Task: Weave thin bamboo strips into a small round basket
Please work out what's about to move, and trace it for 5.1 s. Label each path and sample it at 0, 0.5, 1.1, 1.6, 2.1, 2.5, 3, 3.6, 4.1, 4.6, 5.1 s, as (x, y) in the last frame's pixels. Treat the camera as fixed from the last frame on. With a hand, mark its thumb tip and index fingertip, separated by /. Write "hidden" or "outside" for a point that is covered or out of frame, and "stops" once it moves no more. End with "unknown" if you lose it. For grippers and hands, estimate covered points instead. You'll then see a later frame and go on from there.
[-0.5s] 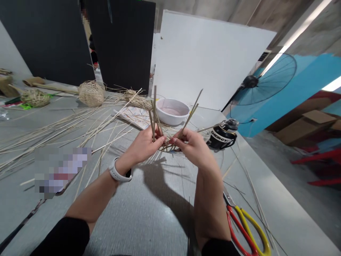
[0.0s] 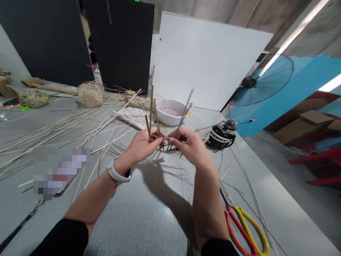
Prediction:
left hand: (165, 139)/(165, 139) (163, 138)/(164, 133) (161, 139)/(159, 136) (163, 141)/(159, 133) (165, 136)/(166, 135) (166, 135)/(161, 136) (166, 135)/(164, 132) (168, 140)/(166, 139) (165, 135)/(161, 135) (164, 134)/(160, 135) (167, 141)/(167, 139)
right hand: (168, 138)/(169, 139) (167, 138)/(172, 143) (165, 135)/(166, 132) (165, 140)/(164, 144) (163, 138)/(163, 144) (164, 138)/(164, 144) (169, 133)/(172, 141) (170, 131)/(174, 141) (170, 133)/(170, 138) (168, 135)/(168, 140) (168, 142)/(166, 148)

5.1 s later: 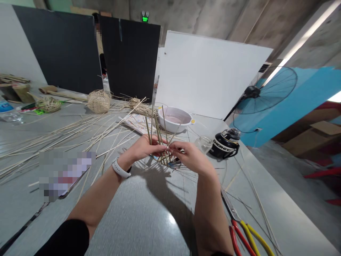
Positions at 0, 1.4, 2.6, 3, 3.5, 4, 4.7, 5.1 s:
partly woven bamboo strip basket: (166, 153) (166, 149) (165, 152) (166, 150) (166, 152) (165, 149) (165, 154) (167, 163)
left hand: (170, 149)/(169, 146) (165, 140)/(159, 139) (168, 145)/(167, 148) (169, 146)/(168, 148) (170, 145)/(166, 147) (167, 142)/(164, 143) (171, 147)/(167, 145) (163, 162)/(160, 163)
right hand: (170, 150)/(169, 155) (187, 132)/(185, 133) (163, 154)/(164, 164) (164, 152)/(163, 159) (167, 151)/(163, 160) (169, 146)/(167, 153) (162, 154)/(164, 160) (171, 156)/(173, 159)

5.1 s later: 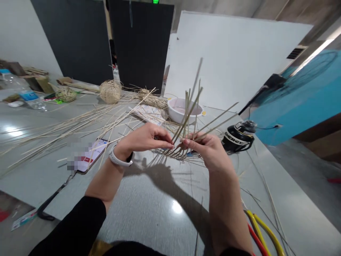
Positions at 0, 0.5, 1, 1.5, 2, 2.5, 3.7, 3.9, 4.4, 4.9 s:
partly woven bamboo strip basket: (177, 148) (171, 150) (174, 147) (173, 146) (172, 147) (171, 145) (173, 147) (175, 144) (176, 141) (176, 141)
left hand: (174, 146)/(170, 148) (171, 138)/(166, 139) (175, 141)/(170, 142) (177, 138)/(169, 145) (177, 138)/(171, 142) (171, 146)/(169, 147) (172, 136)/(167, 137) (174, 134)/(168, 136) (174, 132)/(169, 135) (173, 131)/(169, 134)
right hand: (182, 141)/(184, 144) (177, 139)/(182, 136) (176, 140)/(176, 137) (172, 144)/(174, 135) (172, 142)/(174, 129) (172, 148)/(166, 139) (169, 138)/(172, 129) (171, 137)/(173, 126) (173, 135)/(175, 130) (173, 135)/(176, 132)

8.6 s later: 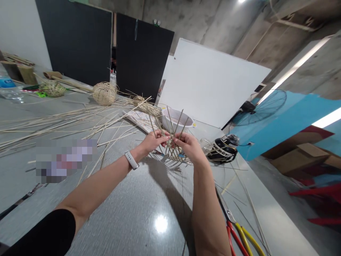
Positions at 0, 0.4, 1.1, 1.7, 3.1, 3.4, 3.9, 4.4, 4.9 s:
partly woven bamboo strip basket: (172, 146) (171, 148) (170, 148) (171, 148) (171, 149) (170, 148) (172, 149) (177, 153) (178, 155)
left hand: (171, 138)/(169, 137) (173, 134)/(167, 135) (169, 135)/(168, 137) (169, 135)/(168, 132) (172, 139)/(170, 135) (171, 135)/(168, 134) (176, 139)/(172, 138) (181, 141)/(176, 139) (182, 140)/(176, 138)
right hand: (172, 139)/(173, 139) (170, 142)/(172, 143) (170, 140)/(173, 142) (172, 140)/(177, 139) (173, 144)/(175, 144) (172, 144)/(173, 144) (174, 135)/(175, 136) (178, 137)/(182, 142) (186, 134)/(187, 143)

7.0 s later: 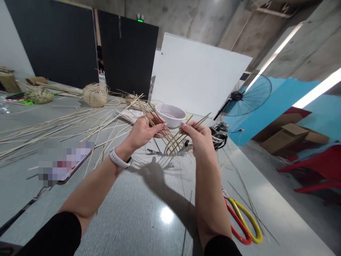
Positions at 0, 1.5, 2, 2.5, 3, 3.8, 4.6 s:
partly woven bamboo strip basket: (173, 142) (179, 145) (177, 150) (176, 151) (175, 147) (176, 146) (174, 143)
left hand: (170, 124)/(167, 126) (174, 141)/(173, 143) (176, 147)/(170, 146) (174, 146)/(170, 138) (175, 140)/(169, 136) (175, 139)/(169, 137) (175, 138)/(167, 138)
right hand: (180, 122)/(183, 129) (182, 131)/(186, 138) (176, 138)/(180, 142) (174, 142)/(179, 143) (176, 136)/(178, 139) (178, 132)/(182, 137) (178, 133)/(180, 136)

